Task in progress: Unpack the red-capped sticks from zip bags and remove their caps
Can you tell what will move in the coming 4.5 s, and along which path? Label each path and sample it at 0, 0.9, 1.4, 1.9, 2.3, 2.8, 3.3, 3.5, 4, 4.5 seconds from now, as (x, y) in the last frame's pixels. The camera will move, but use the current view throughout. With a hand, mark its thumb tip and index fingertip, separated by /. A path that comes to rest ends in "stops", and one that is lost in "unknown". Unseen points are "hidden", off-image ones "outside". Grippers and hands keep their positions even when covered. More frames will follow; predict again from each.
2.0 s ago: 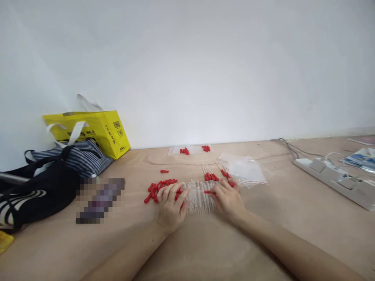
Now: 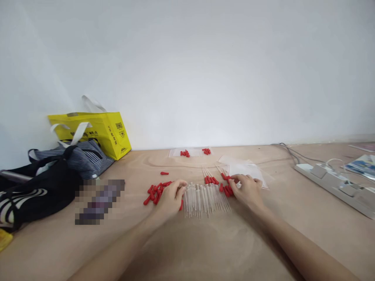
clear stick: (185, 190) (198, 187) hidden hidden hidden hidden hidden hidden hidden hidden
clear stick: hidden hidden (217, 171) (194, 209) (190, 211) (192, 211) (186, 200) (187, 189) (197, 187) (197, 190)
red cap: hidden hidden hidden (204, 211) (200, 212) (201, 213) (215, 199) (226, 185) (235, 177) hidden
left hand: (184, 188)/(188, 188) (197, 189)/(197, 185) (185, 202)/(188, 202) (192, 208)/(196, 207) (190, 208)/(193, 212) (192, 208)/(193, 212) (182, 199)/(185, 202) (184, 190)/(187, 190) (198, 188)/(198, 182) (198, 188)/(197, 184)
right hand: (231, 182)/(229, 183) (232, 176)/(231, 180) (222, 172)/(225, 175) (203, 211)/(206, 213) (201, 212)/(204, 214) (206, 213)/(208, 219) (218, 200)/(218, 203) (227, 186)/(228, 188) (235, 175)/(236, 180) (227, 178)/(232, 180)

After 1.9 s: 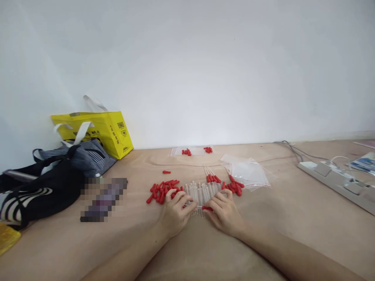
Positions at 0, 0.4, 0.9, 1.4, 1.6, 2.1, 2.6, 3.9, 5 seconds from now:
clear stick: (196, 207) (193, 208) (194, 209) (188, 198) (189, 187) (199, 185) (199, 188) hidden hidden
red cap: (207, 208) (203, 210) (204, 211) (218, 197) (228, 183) (238, 174) hidden hidden hidden
clear stick: hidden hidden hidden hidden hidden hidden hidden (193, 209) (207, 184)
red cap: hidden hidden hidden hidden hidden hidden hidden (203, 211) (231, 174)
left hand: (195, 206)/(198, 205) (192, 206)/(195, 209) (195, 206)/(195, 210) (184, 197)/(188, 200) (186, 188)/(189, 188) (200, 186)/(199, 180) (200, 186)/(199, 182) (195, 208)/(195, 211) (213, 188)/(211, 183)
right hand: (206, 208)/(208, 211) (204, 210)/(207, 211) (208, 211)/(210, 216) (220, 198)/(220, 201) (229, 184)/(231, 186) (237, 173)/(239, 178) (229, 176)/(234, 178) (208, 212)/(208, 215) (228, 174)/(230, 179)

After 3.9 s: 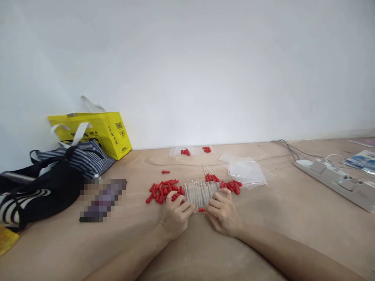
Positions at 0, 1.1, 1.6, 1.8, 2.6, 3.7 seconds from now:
clear stick: (192, 208) (206, 183) (201, 187) hidden hidden hidden
red cap: (202, 210) (229, 173) hidden hidden hidden hidden
clear stick: hidden hidden (210, 170) (210, 171) (196, 206) (193, 196)
red cap: hidden hidden (215, 178) (216, 178) (205, 206) (223, 185)
left hand: (194, 207)/(193, 210) (211, 187)/(210, 182) (200, 185)/(200, 183) (186, 192)/(187, 194) (193, 204)/(197, 206) (189, 196)/(192, 198)
right hand: (207, 211)/(206, 214) (226, 174)/(228, 178) (213, 176)/(220, 181) (214, 176)/(219, 180) (209, 208)/(209, 208) (226, 187)/(224, 187)

